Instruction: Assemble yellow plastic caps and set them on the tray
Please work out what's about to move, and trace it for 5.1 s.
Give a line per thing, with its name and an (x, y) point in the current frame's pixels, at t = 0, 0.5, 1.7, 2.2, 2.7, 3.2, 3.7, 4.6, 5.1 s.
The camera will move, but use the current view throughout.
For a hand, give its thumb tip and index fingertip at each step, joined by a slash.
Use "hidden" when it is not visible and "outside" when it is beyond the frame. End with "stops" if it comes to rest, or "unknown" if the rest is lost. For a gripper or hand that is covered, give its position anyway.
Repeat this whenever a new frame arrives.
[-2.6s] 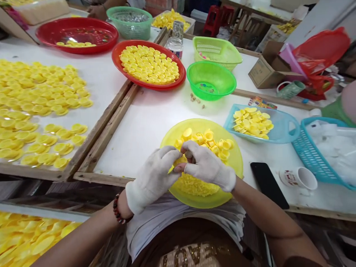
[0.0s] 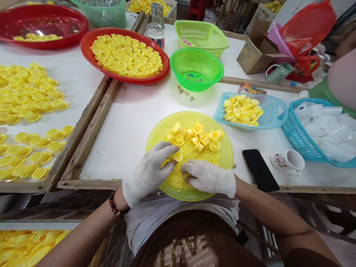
yellow plastic cap: (178, 156) (183, 157) (154, 152) hidden hidden hidden hidden hidden hidden
yellow plastic cap: hidden hidden hidden (176, 172) (182, 165) (183, 164) (184, 159) hidden hidden
yellow plastic cap: hidden hidden hidden hidden hidden hidden hidden (198, 146) (179, 164)
left hand: (172, 160)/(178, 149) (177, 163)/(179, 153) (156, 156)/(154, 146) unknown
right hand: (188, 178)/(185, 177) (192, 161)/(184, 159) (206, 134)/(200, 136) (191, 172)/(182, 172) (197, 173)/(194, 173) (198, 166)/(191, 163) (195, 161)/(190, 163) (204, 146)/(201, 147) (181, 160)/(180, 162)

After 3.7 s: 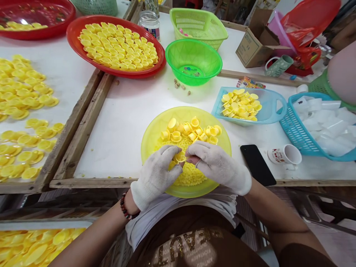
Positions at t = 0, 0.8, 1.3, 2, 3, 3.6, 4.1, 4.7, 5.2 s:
yellow plastic cap: hidden (195, 142) (176, 161) (177, 153) (180, 158) (139, 147) hidden hidden hidden
right hand: (192, 158)/(187, 160) (202, 142)/(198, 143) (178, 156)/(177, 159) (186, 174)/(182, 170) (188, 159)/(192, 159) (197, 161)/(196, 162) (195, 151)/(190, 148) (181, 128)/(182, 128) (187, 167)/(185, 159)

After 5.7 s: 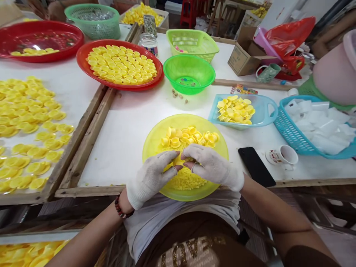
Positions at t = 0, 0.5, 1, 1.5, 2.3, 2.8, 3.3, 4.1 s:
yellow plastic cap: hidden hidden hidden hidden hidden hidden (177, 153) (179, 160)
left hand: (179, 166)/(179, 157) (175, 166)/(175, 151) (177, 167)/(175, 152) (175, 175)/(180, 155) unknown
right hand: (187, 163)/(182, 163) (191, 175)/(190, 176) (187, 157)/(182, 161) (178, 165)/(179, 162) (193, 160)/(190, 155) (179, 145)/(179, 135) (188, 154)/(183, 158) (186, 161)/(181, 159)

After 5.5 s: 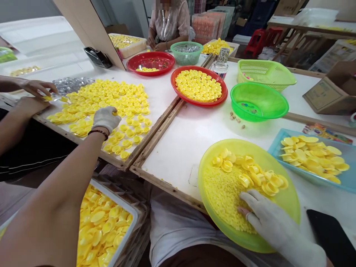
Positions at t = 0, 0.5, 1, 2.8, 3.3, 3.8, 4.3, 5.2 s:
yellow plastic cap: hidden hidden hidden hidden hidden hidden (228, 178) (229, 170)
right hand: (244, 206)/(238, 202) (238, 198)/(240, 191) (245, 204)/(240, 202) (233, 216)/(228, 206) (234, 211)/(229, 202) (238, 209)/(234, 207) (236, 182)/(230, 179) (250, 193)/(244, 194)

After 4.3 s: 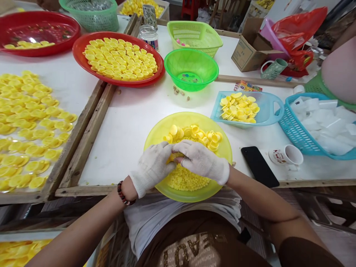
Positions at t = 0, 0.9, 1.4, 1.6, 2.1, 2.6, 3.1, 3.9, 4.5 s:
yellow plastic cap: (174, 156) (170, 149) hidden hidden hidden hidden hidden hidden hidden
yellow plastic cap: hidden hidden hidden hidden (171, 140) (175, 151) (180, 154) (180, 155) (177, 157)
left hand: (173, 160)/(173, 155) (172, 155)/(172, 145) unknown
right hand: (179, 157)/(173, 157) (194, 161)/(189, 164) (193, 175)/(190, 178) (193, 171)/(188, 171) (174, 135)/(175, 137) (184, 180)/(187, 172) (184, 158)/(179, 152) (199, 158)/(195, 161) (187, 154)/(180, 156)

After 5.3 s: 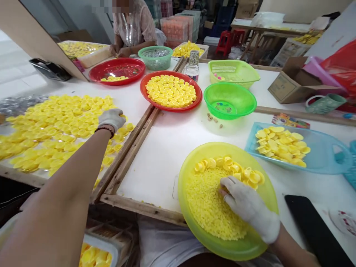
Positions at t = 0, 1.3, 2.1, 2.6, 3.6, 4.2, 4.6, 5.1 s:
yellow plastic cap: hidden (212, 184) (211, 178) (210, 176) (127, 154) (93, 173) (92, 170) hidden
left hand: (129, 115)/(122, 118) (208, 188)/(207, 178) (208, 183)/(214, 172) (209, 180)/(210, 169) (131, 156)/(127, 150) (97, 173)/(94, 170) (95, 172)/(92, 170) (222, 198)/(219, 184)
right hand: (224, 188)/(223, 191) (224, 193)/(219, 193) (230, 190)/(224, 192) (222, 204)/(218, 200) (219, 222)/(214, 214) (216, 220)/(214, 215) (220, 218)/(215, 209) (227, 192)/(222, 185)

